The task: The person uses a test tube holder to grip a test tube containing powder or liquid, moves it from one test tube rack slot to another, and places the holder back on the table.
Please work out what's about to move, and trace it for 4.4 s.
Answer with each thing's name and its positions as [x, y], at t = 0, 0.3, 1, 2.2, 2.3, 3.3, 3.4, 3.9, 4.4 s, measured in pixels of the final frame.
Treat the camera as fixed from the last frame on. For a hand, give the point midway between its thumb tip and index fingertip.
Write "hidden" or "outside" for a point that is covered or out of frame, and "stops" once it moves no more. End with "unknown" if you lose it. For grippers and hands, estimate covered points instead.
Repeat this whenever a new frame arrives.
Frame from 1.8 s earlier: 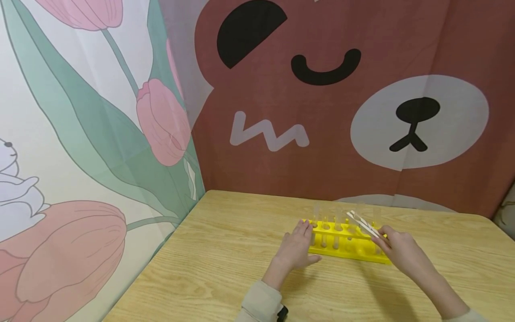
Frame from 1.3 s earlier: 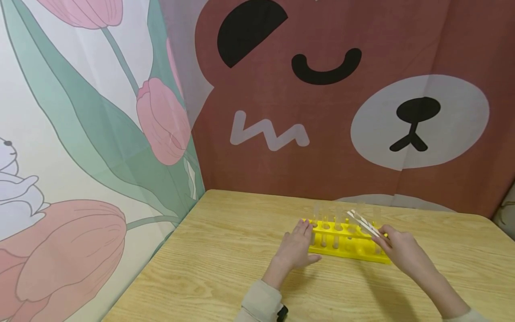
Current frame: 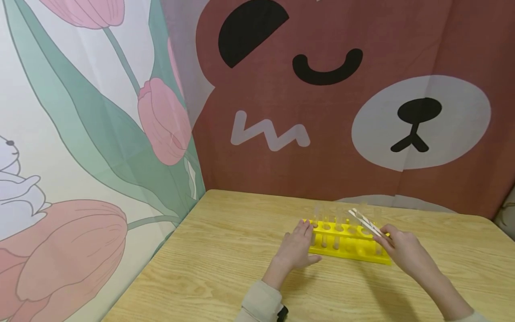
clear glass test tube: [357, 217] [358, 216] [359, 215] [360, 213] [359, 213] [361, 212] stops

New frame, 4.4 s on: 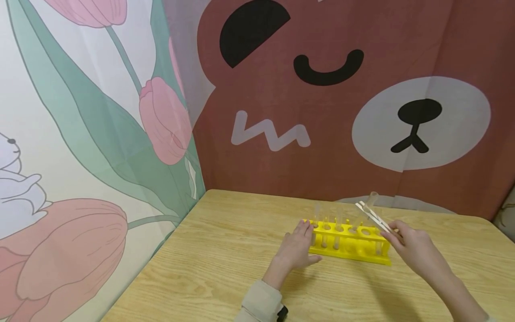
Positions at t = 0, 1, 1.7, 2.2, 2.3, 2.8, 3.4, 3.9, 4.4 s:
right hand: [386, 233] [390, 234] [393, 234] [397, 234] stops

